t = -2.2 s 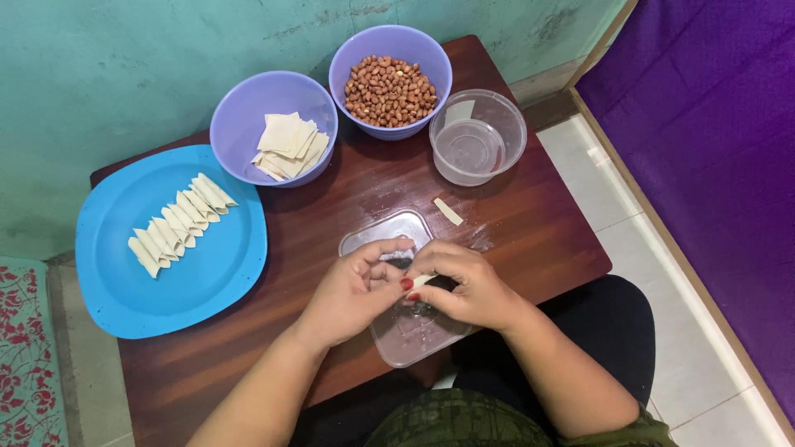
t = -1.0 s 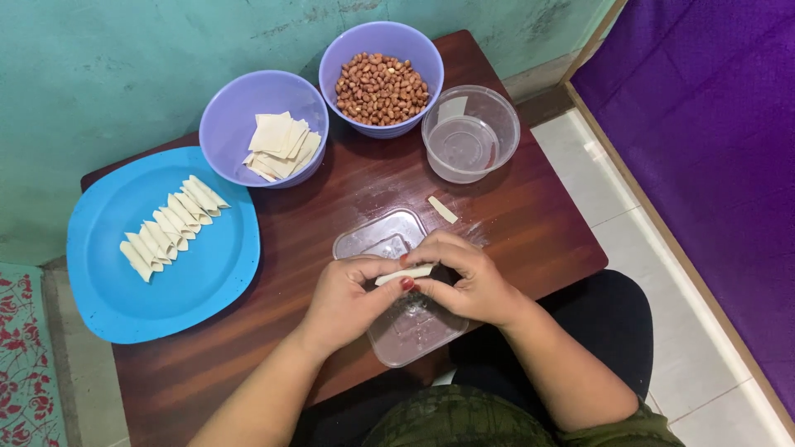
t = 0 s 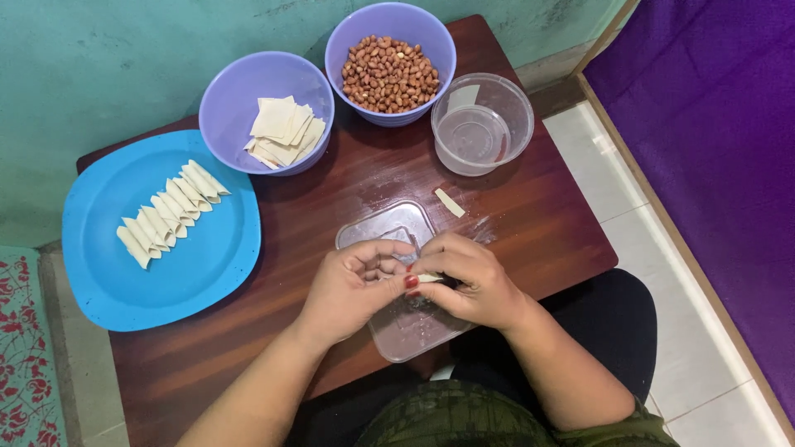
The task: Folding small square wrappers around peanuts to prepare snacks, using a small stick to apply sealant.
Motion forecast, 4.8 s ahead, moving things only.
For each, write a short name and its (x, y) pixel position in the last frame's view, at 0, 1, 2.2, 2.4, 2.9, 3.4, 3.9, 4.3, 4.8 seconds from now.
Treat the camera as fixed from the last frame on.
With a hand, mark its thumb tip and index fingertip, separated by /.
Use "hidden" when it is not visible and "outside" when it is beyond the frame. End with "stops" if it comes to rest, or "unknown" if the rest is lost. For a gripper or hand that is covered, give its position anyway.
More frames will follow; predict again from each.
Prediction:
rolled dough wrapper: (421, 279) (418, 281) (418, 306) (422, 317) (418, 301) (418, 284) (415, 279) (422, 310) (406, 297)
left hand: (412, 281)/(409, 250) (411, 290)/(412, 248) (408, 321)/(414, 304) (417, 332)/(419, 319) (458, 339)/(407, 288) (443, 298)/(407, 251) (405, 289)/(418, 254) (423, 322)/(415, 269) (403, 339)/(402, 291)
right hand: (410, 285)/(409, 273) (412, 288)/(413, 277) (443, 324)/(433, 289) (462, 295)/(462, 269) (462, 300)/(460, 278) (460, 295)/(460, 281) (463, 290)/(458, 281) (440, 359)/(429, 310) (420, 328)/(419, 272)

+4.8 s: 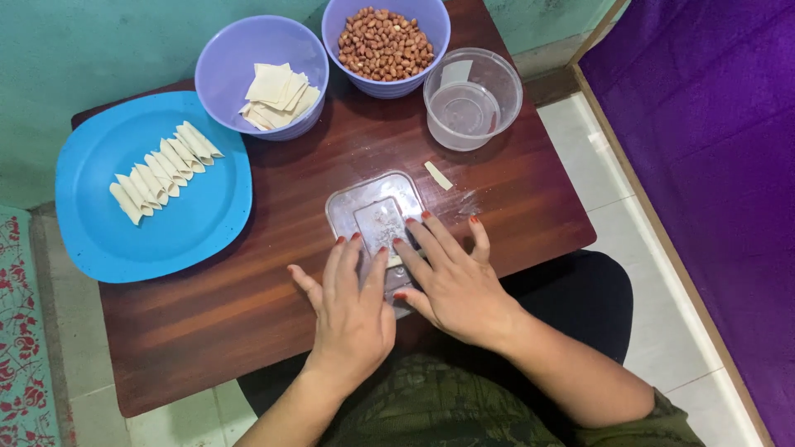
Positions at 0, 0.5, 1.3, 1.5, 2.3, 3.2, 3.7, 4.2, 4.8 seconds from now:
rolled dough wrapper: (389, 262) (396, 247) (381, 229) (391, 220) (384, 217) (119, 207) stops
left hand: (384, 303)/(385, 255) (401, 293)/(392, 239) (381, 272)/(383, 226) (379, 263)/(382, 217) (382, 224)/(376, 223) (84, 216)/(81, 203) (99, 211)/(81, 196) (251, 108)/(246, 82) (251, 87)/(266, 70)
right hand: (401, 292)/(403, 239) (425, 298)/(423, 230) (413, 259)/(400, 218) (407, 264)/(398, 225) (457, 229)/(423, 208) (442, 222)/(423, 215) (443, 221)/(421, 217) (437, 238)/(441, 243) (438, 232)/(444, 239)

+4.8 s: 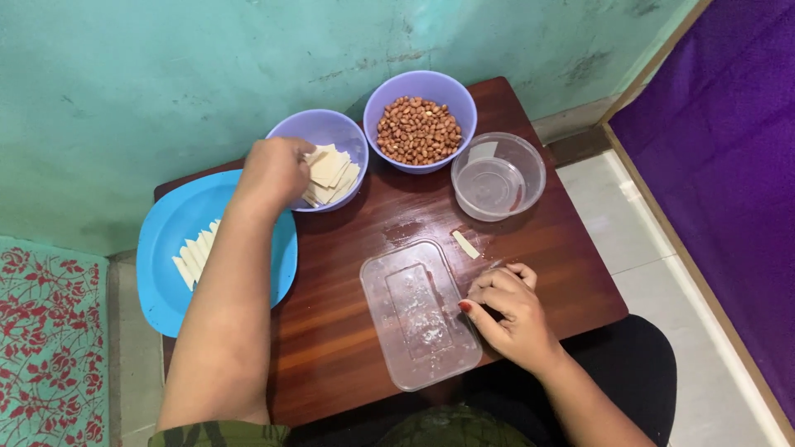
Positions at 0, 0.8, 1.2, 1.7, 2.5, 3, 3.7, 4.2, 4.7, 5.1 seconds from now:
square dough wrapper: (318, 159) (418, 308) (418, 315) (420, 317) (423, 323) stops
left hand: (295, 168)/(308, 151) (409, 330)/(427, 310) (385, 315)/(396, 303) (386, 324)/(396, 321) (403, 334)/(392, 324) (404, 333)/(396, 315) stops
right hand: (463, 308)/(469, 314) (461, 298)/(471, 307) (475, 310)/(447, 296) (478, 317)/(447, 306) (436, 339)/(421, 308) (434, 350)/(422, 309) (443, 332)/(430, 297) (433, 358)/(417, 311) (443, 357)/(428, 312) (435, 360)/(421, 308)

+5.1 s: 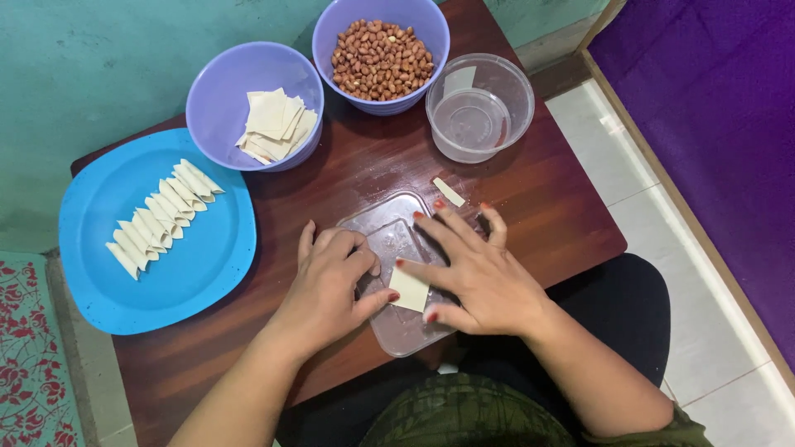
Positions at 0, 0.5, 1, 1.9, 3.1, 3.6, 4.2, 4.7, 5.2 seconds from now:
left hand: (391, 297)/(371, 277) (391, 296)/(370, 278) (391, 281)/(373, 264) (382, 263)/(375, 244) (388, 265)/(381, 248) (373, 269)/(371, 263) (412, 318)/(405, 292) (412, 301)/(405, 287) (414, 294)/(412, 288)
right hand: (424, 322)/(404, 269) (422, 318)/(402, 270) (469, 170)/(458, 167) (398, 43)/(380, 45) (371, 43)/(355, 42) (430, 241)/(418, 226) (430, 304)/(418, 282) (442, 276)/(436, 274) (425, 301)/(427, 294)

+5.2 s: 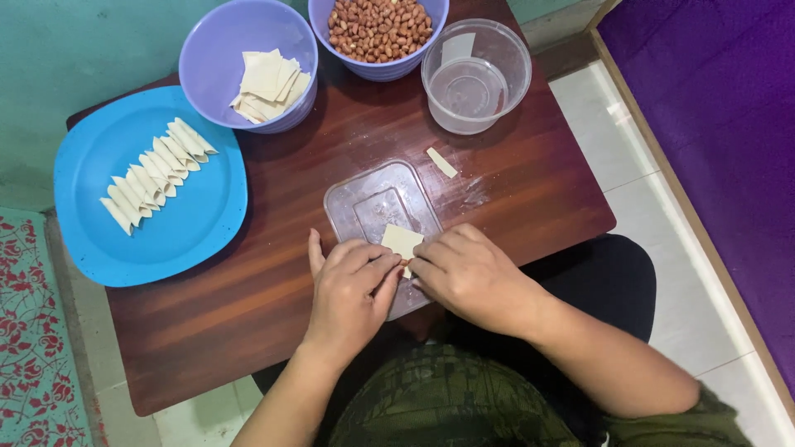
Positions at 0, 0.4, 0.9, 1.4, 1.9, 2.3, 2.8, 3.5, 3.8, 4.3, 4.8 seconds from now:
left hand: (401, 266)/(400, 259) (407, 281)/(403, 259) (403, 287)/(401, 266) (405, 294)/(406, 280) (406, 296)/(409, 278) (407, 293)/(410, 280) (402, 289)/(406, 273) (400, 282)/(408, 266) (398, 279)/(407, 261) (397, 277)/(402, 267) (403, 282)/(400, 274)
right hand: (411, 271)/(413, 264) (422, 289)/(407, 248) (423, 289)/(410, 247) (425, 281)/(419, 271) (416, 280)/(417, 274) (415, 279)/(421, 280) (420, 289)/(413, 279) (412, 271)/(417, 268) (415, 274)/(422, 274) (415, 281)/(423, 276) (417, 281)/(420, 273)

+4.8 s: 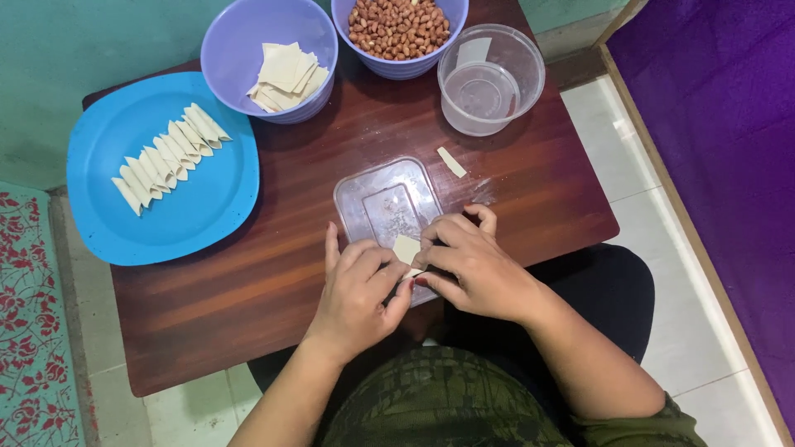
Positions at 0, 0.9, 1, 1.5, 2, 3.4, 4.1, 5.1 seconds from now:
left hand: (411, 277)/(408, 269) (409, 269)/(406, 257) (410, 270)/(406, 258) (406, 266)/(403, 260) (409, 267)/(404, 259) (404, 268)/(401, 260) (406, 269)/(401, 253) (406, 269)/(401, 253)
right hand: (424, 278)/(428, 270) (420, 269)/(430, 268) (421, 268)/(429, 267) (421, 268)/(427, 264) (420, 267)/(426, 264) (527, 80)/(485, 90) (455, 223)/(412, 234) (442, 258)/(412, 243)

